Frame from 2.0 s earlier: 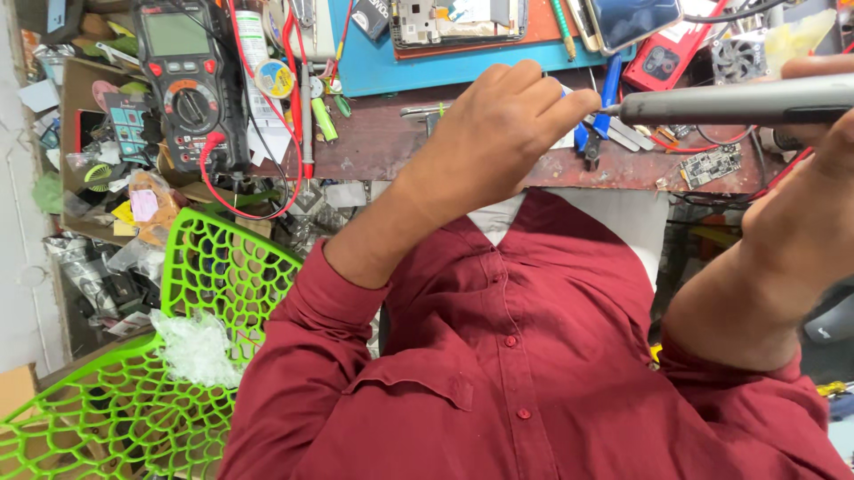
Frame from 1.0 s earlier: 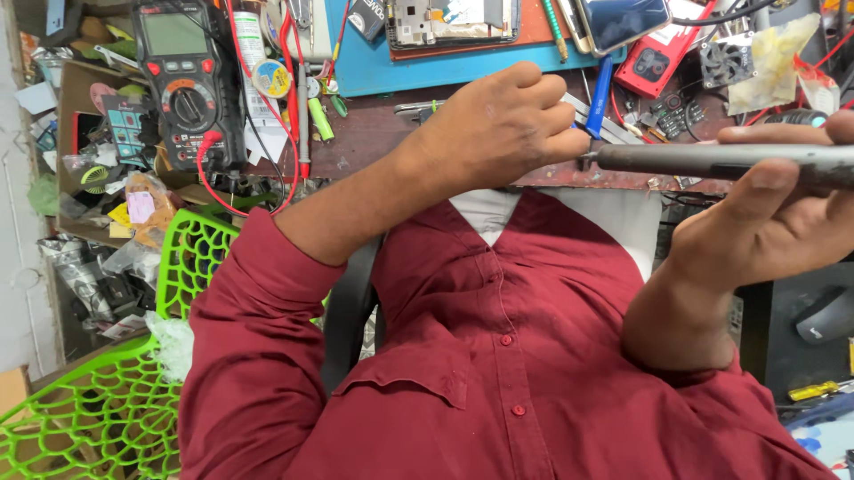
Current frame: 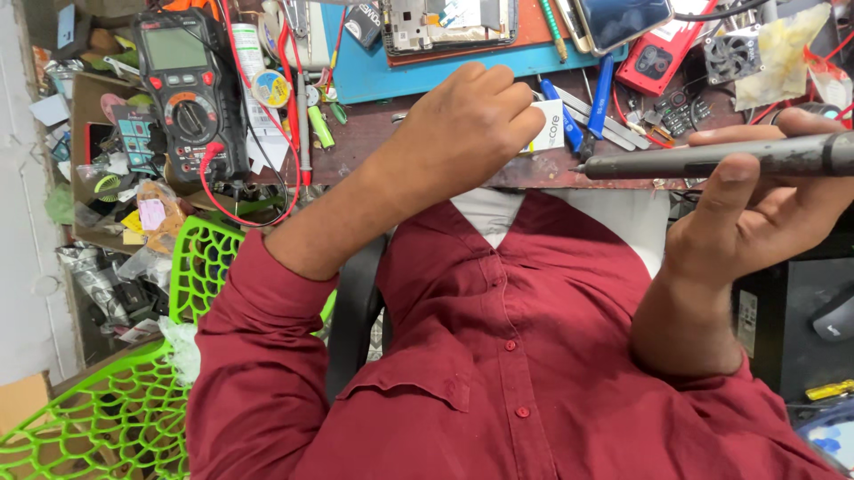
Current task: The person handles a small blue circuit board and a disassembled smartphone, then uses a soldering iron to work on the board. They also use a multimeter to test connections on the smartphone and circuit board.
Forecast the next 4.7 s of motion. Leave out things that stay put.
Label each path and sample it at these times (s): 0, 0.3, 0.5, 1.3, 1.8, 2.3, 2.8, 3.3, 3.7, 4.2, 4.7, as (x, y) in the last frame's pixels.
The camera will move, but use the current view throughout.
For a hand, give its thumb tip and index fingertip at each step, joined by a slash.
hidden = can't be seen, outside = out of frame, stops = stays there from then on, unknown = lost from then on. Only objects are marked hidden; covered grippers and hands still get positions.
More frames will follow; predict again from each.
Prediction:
grey soldering iron: (741, 159) (738, 162) (738, 162) (723, 161) (640, 93) (618, 103) (595, 98) (606, 97) (609, 85) (604, 75) (604, 71)
left hand: (520, 132)/(513, 130) (527, 128)/(518, 126) (537, 125)/(521, 123) (416, 9)/(399, 29) (523, 155)/(487, 100) (517, 156)/(486, 111) (528, 156)/(509, 116) (524, 155)/(505, 117) stops
right hand: (738, 168)/(797, 129) (732, 169)/(793, 131) (731, 166)/(793, 131) (770, 175)/(798, 127) (648, 96)/(672, 57) (646, 98)/(650, 68) (573, 111)/(638, 42) (571, 125)/(616, 67) (582, 124)/(603, 76) (585, 108)/(599, 84) (621, 115)/(629, 72)

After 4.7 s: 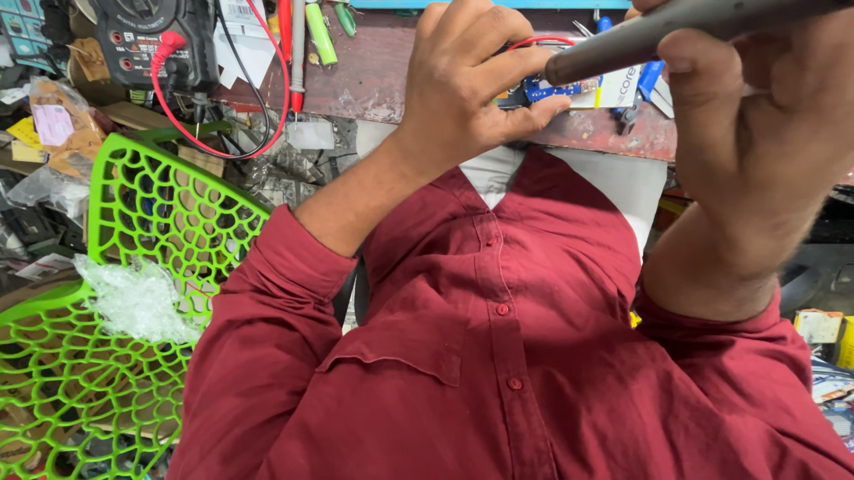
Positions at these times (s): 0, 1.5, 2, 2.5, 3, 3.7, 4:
grey soldering iron: (694, 20) (809, 59) (766, 107) outside (828, 59) (729, 30) (769, 39)
small blue circuit board: (558, 88) (566, 84) (566, 84) (566, 84) (554, 87) (563, 69) (573, 16)
smartphone banded to a black and white box: (574, 88) (574, 88) (574, 88) (574, 88) (553, 75) stops
left hand: (555, 109)/(539, 64) (514, 37)/(499, 30) outside (514, 28)/outside (514, 131)/(519, 59) (534, 97)/(522, 60) (531, 30)/(504, 40)
right hand: (697, 78)/(726, 26) outside/(824, 68) (770, 95)/(776, 55) outside unknown

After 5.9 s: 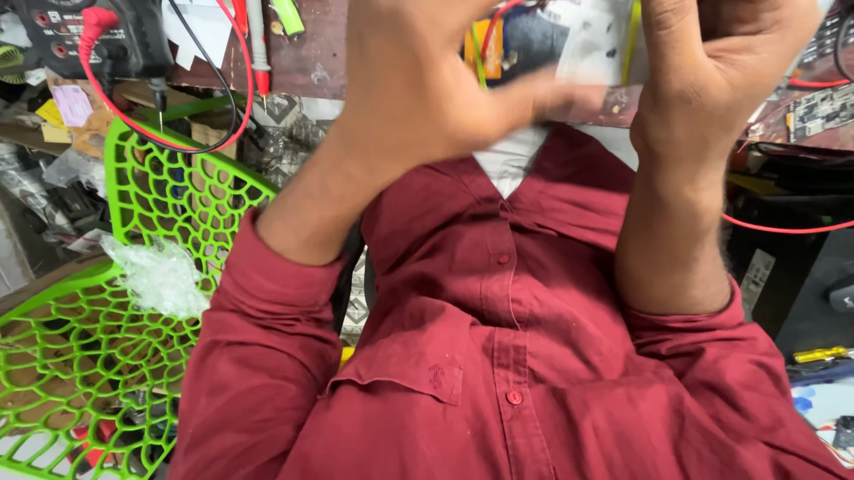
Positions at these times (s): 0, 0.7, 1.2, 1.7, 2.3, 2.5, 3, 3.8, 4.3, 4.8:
small blue circuit board: hidden (600, 91) (618, 67) (631, 95) (597, 5) outside outside outside outside outside
smartphone banded to a black and white box: (554, 43) (581, 133) (567, 33) stops
black and red multimeter: (91, 24) (91, 24) (91, 24) (91, 24) (91, 24) (91, 24) (91, 24) (91, 24) (91, 24) outside
left hand: (548, 112)/(531, 1) (518, 142)/(581, 61) (517, 66)/outside (515, 101)/(603, 48) (516, 69)/outside (525, 82)/outside (585, 7)/outside (579, 10)/outside (583, 23)/outside unknown
right hand: outside (694, 87)/(710, 72) (687, 53)/(712, 41) (711, 58)/(734, 45) (658, 3)/outside outside outside outside outside outside

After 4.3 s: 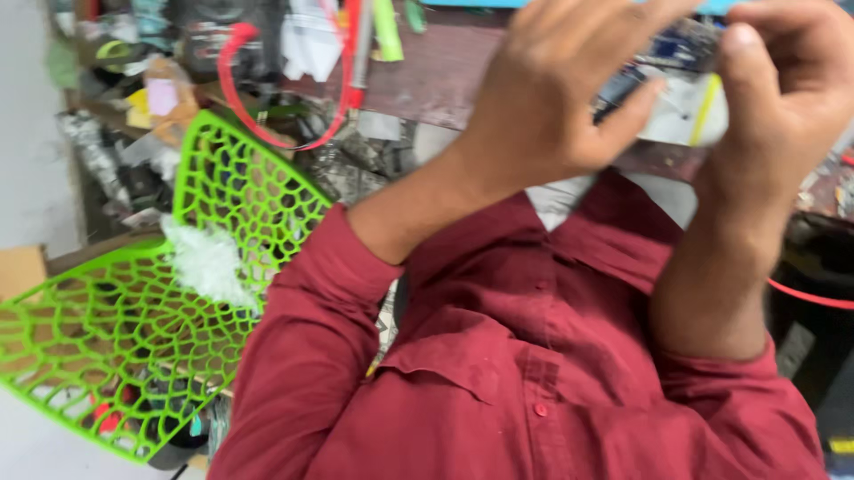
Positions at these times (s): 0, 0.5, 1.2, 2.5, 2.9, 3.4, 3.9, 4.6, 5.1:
small blue circuit board: (681, 47) (681, 37) (705, 43) stops
black and red multimeter: (227, 29) outside outside outside outside outside outside outside (235, 8)
grey test probe with red tip and lead: (360, 53) (360, 53) (360, 53) (360, 53) (360, 53) (360, 53) (374, 61) outside outside
grey test probe with black tip and lead: hidden hidden hidden hidden hidden outside outside (413, 92) hidden
right hand: (738, 44)/(739, 39) (726, 53)/(756, 9) (450, 180)/(452, 184) outside outside outside (372, 98)/(356, 77) outside outside

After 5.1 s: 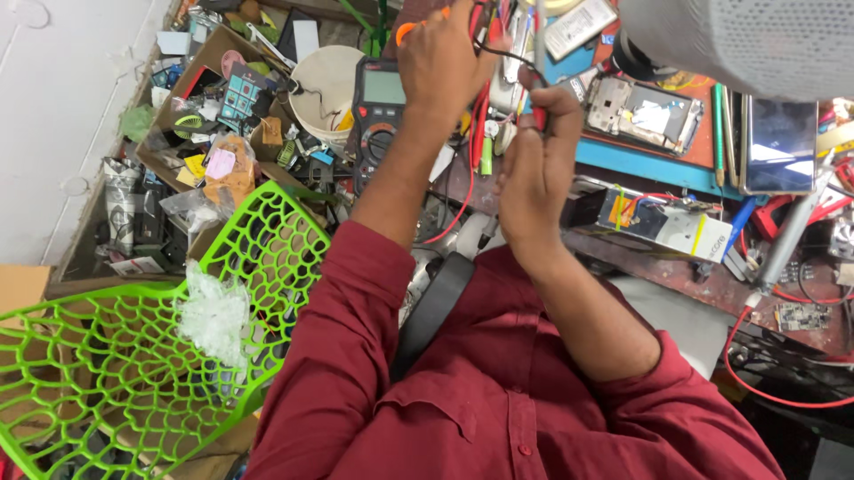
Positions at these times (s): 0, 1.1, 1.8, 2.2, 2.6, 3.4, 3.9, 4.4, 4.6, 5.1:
black and red multimeter: (383, 123) (383, 123) (380, 126) (385, 130) (386, 136) (386, 135) (389, 128) (396, 119) (395, 120) (408, 125)
grey test probe with red tip and lead: (539, 73) (632, 375) (376, 134) (366, 120) (381, 148) (353, 161) (364, 170) (381, 167) (373, 168) (493, 241)
grey test probe with black tip and lead: hidden (680, 335) (750, 380) (688, 368) (541, 340) (560, 320) (653, 343) (671, 337) (691, 339) (725, 353)
left hand: (514, 30)/outside (613, 394)/(636, 388) (381, 132)/(359, 151) (374, 124)/(353, 141) (377, 147)/(370, 139) (369, 141)/(357, 128) (387, 160)/(350, 137) (402, 149)/(355, 108) (387, 152)/(340, 114) (426, 277)/(468, 201)
right hand: (536, 119)/(546, 92) (666, 368)/(669, 361) (682, 433)/(699, 428) (658, 437)/(677, 434) (509, 330)/(503, 314) (573, 350)/(542, 285) (629, 365)/(639, 347) (657, 372)/(669, 346) (666, 362)/(678, 338) (723, 366)/(733, 322)

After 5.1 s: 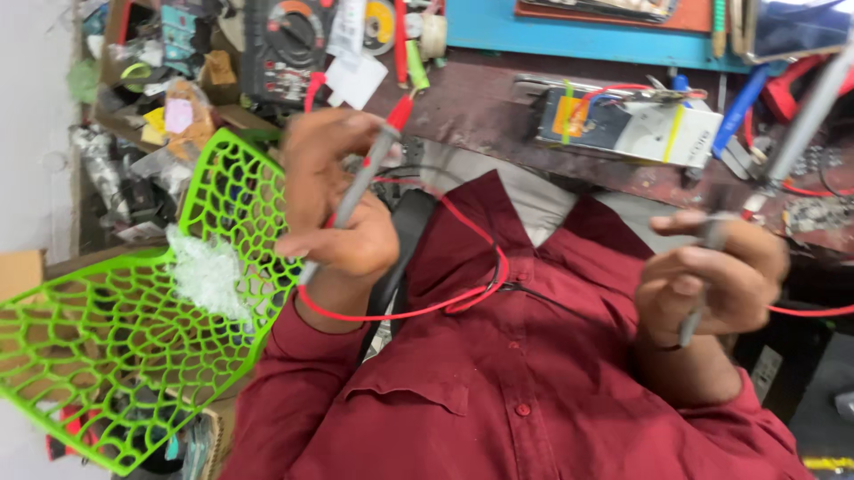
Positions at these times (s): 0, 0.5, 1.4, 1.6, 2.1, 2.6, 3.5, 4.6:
small blue circuit board: (667, 96) (667, 96) (659, 101) (665, 90) (676, 84) (683, 81) (678, 81) (676, 80)
grey test probe with red tip and lead: (358, 187) (516, 167) (498, 140) (512, 137) (515, 133) (510, 131) (519, 131) (552, 122)
grey test probe with black tip and lead: (703, 273) (743, 230) (729, 122) (729, 127) (732, 144) (813, 154) (699, 198) (703, 193)
left hand: (301, 239)/(356, 128) (566, 154)/(566, 91) (547, 150)/(575, 105) (568, 141)/(589, 104) (576, 136)/(599, 106) (584, 120)/(598, 99) (601, 120)/(602, 92) (617, 117)/(619, 92)
right hand: (698, 290)/(717, 234) (723, 185)/(764, 159) (674, 109)/(670, 79) (680, 104)/(670, 78) (694, 127)/(682, 95) (791, 141)/(851, 87) (657, 148)/(690, 146) (663, 150)/(691, 143)

